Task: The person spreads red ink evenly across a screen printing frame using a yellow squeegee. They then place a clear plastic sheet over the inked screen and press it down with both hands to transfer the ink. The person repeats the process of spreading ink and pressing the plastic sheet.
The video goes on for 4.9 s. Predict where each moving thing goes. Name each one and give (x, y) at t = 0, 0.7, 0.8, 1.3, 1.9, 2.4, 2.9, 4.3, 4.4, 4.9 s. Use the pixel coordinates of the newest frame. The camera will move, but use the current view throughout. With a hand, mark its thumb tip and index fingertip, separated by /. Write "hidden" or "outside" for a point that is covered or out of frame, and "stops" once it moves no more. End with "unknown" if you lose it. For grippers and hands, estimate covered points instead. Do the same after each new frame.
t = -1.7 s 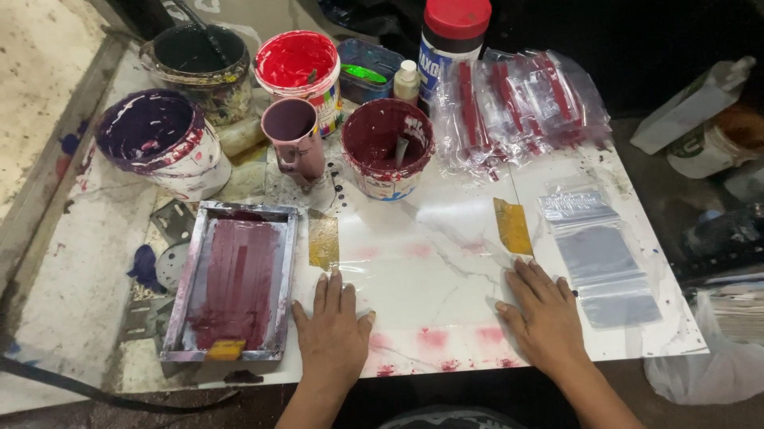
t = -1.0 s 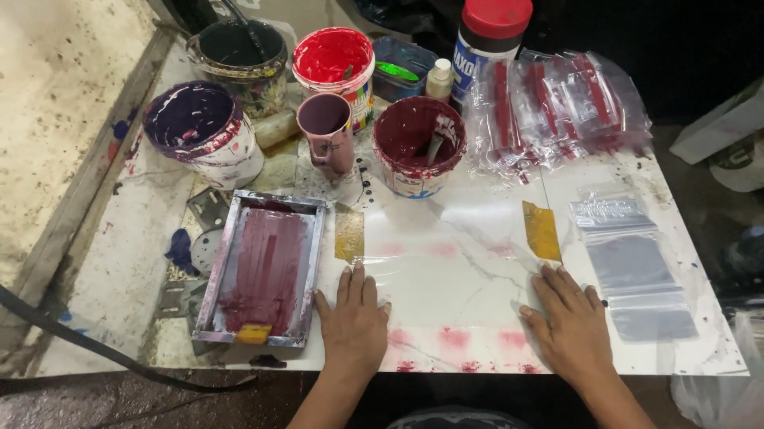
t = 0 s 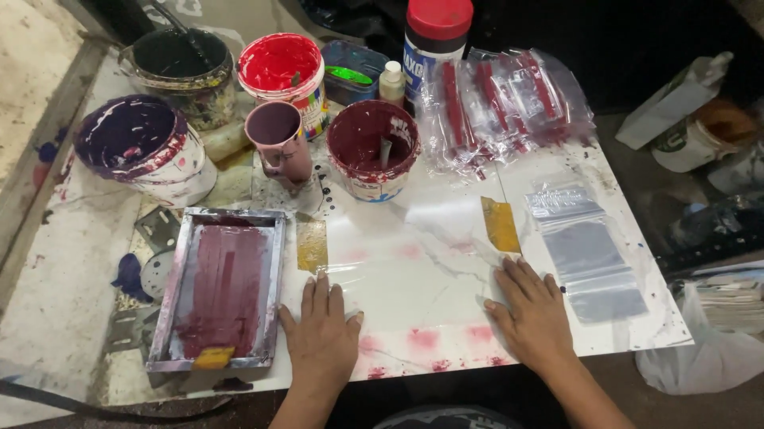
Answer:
ink-stained screen printing frame: (222, 290) (222, 290) (222, 290) (222, 290) (222, 290) (223, 289) (221, 292) (476, 288) stops
left hand: (356, 316)/(336, 287) (357, 314)/(336, 286) (354, 313)/(337, 287) (342, 316)/(329, 285) (136, 308)/(126, 296) (169, 301)/(160, 306) (164, 318)/(154, 318) (432, 305)/(424, 309) (433, 305)/(426, 315) (436, 306)/(427, 317)
right hand: (490, 305)/(498, 271) (493, 299)/(505, 266) (493, 299)/(505, 266) (505, 298)/(516, 266) (398, 334)/(390, 308) (271, 335)/(276, 305) (279, 341)/(279, 310) (548, 362)/(544, 328) stops

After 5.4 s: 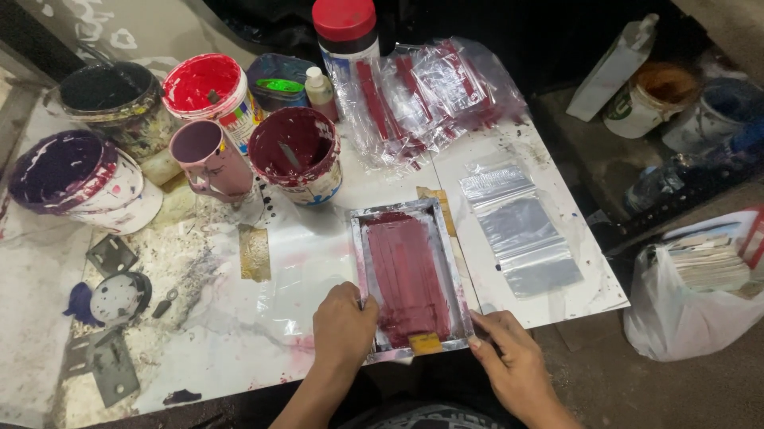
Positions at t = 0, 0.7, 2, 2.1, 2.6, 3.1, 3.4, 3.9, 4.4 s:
left hand: (367, 299)/(361, 306) (368, 301)/(361, 309) (368, 301)/(362, 311) (367, 301)/(361, 312) (368, 300)/(361, 312) (368, 301)/(361, 311) (368, 301)/(361, 313) (371, 300)/(356, 290) (371, 300)/(364, 269)

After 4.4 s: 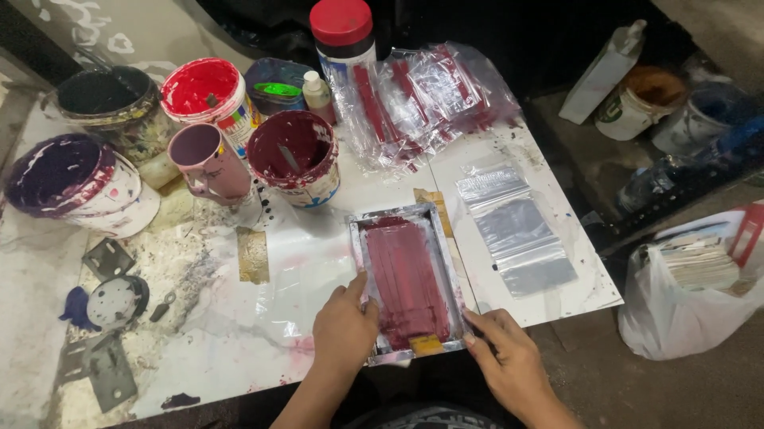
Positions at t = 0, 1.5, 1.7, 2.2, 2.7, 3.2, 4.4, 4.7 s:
yellow squeegee: (425, 346) (413, 335) (415, 324) (403, 224) (393, 235) (394, 232) (398, 229) (400, 262)
left hand: (370, 300)/(363, 270) (384, 366)/(364, 272) stops
right hand: (470, 338)/(466, 310) (412, 337)/(415, 337) (411, 322)/(428, 326) (406, 226)/(404, 225) (394, 233)/(393, 230) (394, 236)/(389, 234) (403, 233)/(399, 232) (399, 267)/(403, 269)

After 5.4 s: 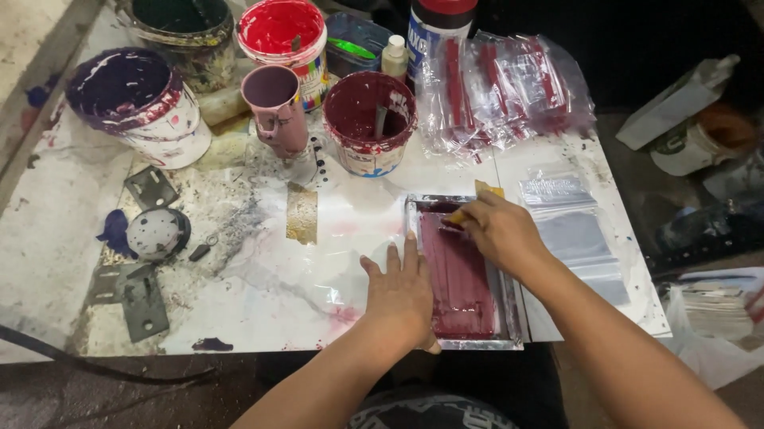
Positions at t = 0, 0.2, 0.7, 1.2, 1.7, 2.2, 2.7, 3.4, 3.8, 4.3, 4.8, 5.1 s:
yellow squeegee: (458, 217) (455, 217) (451, 212) (459, 316) (463, 236) (451, 230) (449, 218) (458, 318) (467, 324) (507, 324) stops
left hand: (437, 354)/(423, 256) (437, 354)/(423, 255) (439, 354)/(423, 255) (438, 354)/(424, 256) (438, 355)/(423, 256) (437, 355)/(423, 255) (434, 354)/(422, 261) (437, 354)/(423, 254) (435, 353)/(424, 255) (435, 278)/(422, 254) (434, 268)/(412, 270) (432, 271)/(411, 273)
right hand: (465, 219)/(458, 217) (461, 220)/(455, 218) (454, 214)/(454, 213) (463, 324)/(460, 315) (472, 238)/(470, 241) (453, 234)/(454, 233) (456, 223)/(455, 218) (468, 335)/(467, 329) (466, 342)/(463, 328) (529, 280)/(528, 278) (521, 272)/(528, 278) (523, 274)/(529, 279)

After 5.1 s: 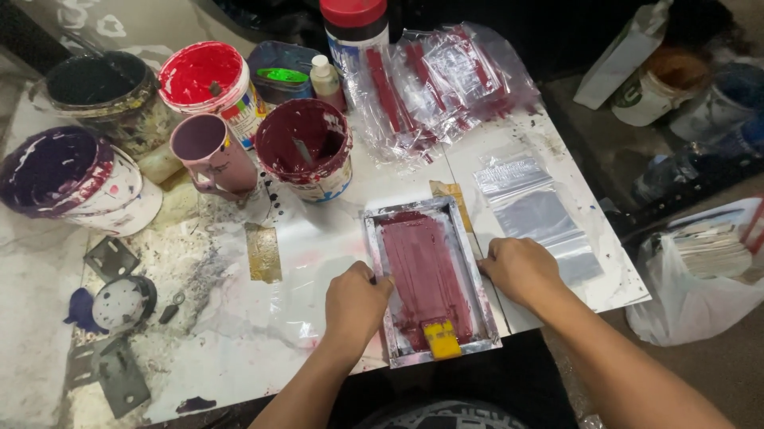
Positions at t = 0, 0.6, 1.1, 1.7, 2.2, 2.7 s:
ink-stained screen printing frame: (430, 280) (429, 280) (429, 280) (430, 279) (429, 278) (406, 274)
left hand: (392, 285)/(375, 290) (380, 282)/(374, 291) (381, 280)/(375, 286) (379, 282)/(374, 285) (379, 280)/(374, 283) (358, 282)/(346, 286)

